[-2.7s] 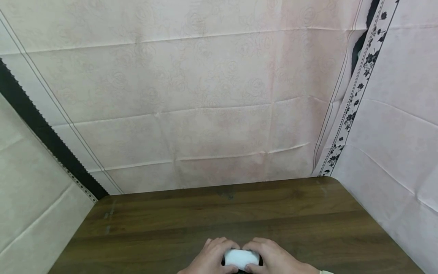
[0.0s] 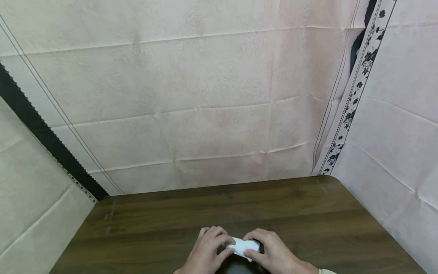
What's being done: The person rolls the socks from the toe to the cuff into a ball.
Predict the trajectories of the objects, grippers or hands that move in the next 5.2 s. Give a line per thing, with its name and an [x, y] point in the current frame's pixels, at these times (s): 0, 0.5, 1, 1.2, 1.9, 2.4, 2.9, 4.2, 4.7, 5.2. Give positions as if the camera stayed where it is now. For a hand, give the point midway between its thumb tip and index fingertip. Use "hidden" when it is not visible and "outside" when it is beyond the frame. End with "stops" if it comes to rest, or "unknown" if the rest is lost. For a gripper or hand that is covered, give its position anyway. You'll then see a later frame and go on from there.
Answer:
white socks: [243, 247] [240, 243] [237, 241] [236, 239] [236, 232] [234, 238] [237, 240] [234, 233] [232, 233] [235, 239]
left hand: [235, 248] [223, 238] [223, 237] [224, 236] [220, 227] [218, 229] [228, 229] [228, 226] [228, 225] [231, 229]
right hand: [242, 248] [239, 243] [237, 243] [236, 242] [240, 234] [235, 237] [236, 240] [230, 235] [232, 231] [232, 226]

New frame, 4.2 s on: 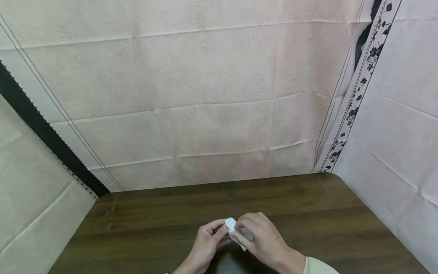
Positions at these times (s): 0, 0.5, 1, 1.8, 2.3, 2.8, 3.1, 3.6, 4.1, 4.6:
white socks: [235, 231] [233, 231] [236, 236] [235, 230] [234, 227] [238, 223] [238, 222] [236, 226] stops
right hand: [231, 233] [234, 229] [233, 223] [237, 225] [236, 228] [241, 224] stops

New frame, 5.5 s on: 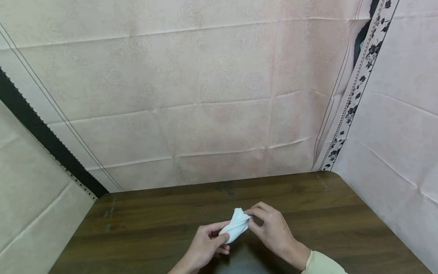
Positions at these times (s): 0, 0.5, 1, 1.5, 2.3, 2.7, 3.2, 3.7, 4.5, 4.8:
white socks: [235, 226] [234, 229] [233, 234] [234, 242] [236, 242] [231, 236] [231, 236] [231, 236] [230, 248] [229, 249]
left hand: [230, 228] [229, 231] [226, 235] [227, 242] [227, 240] [225, 235] [224, 235] [223, 237] [219, 244] [219, 243]
right hand: [245, 217] [244, 219] [241, 225] [242, 237] [248, 242] [237, 234] [237, 231] [241, 235] [242, 242] [240, 244]

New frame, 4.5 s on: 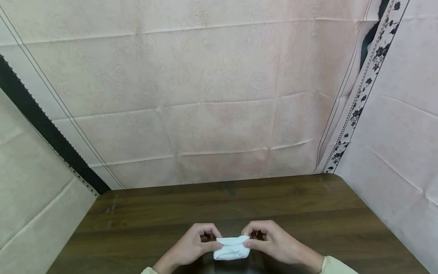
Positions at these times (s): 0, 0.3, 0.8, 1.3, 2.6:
white socks: [231, 248] [230, 250] [231, 247] [232, 247] [232, 237]
left hand: [220, 244] [220, 243] [222, 243] [226, 239] [224, 234]
right hand: [243, 243] [242, 245] [240, 242] [237, 241] [234, 224]

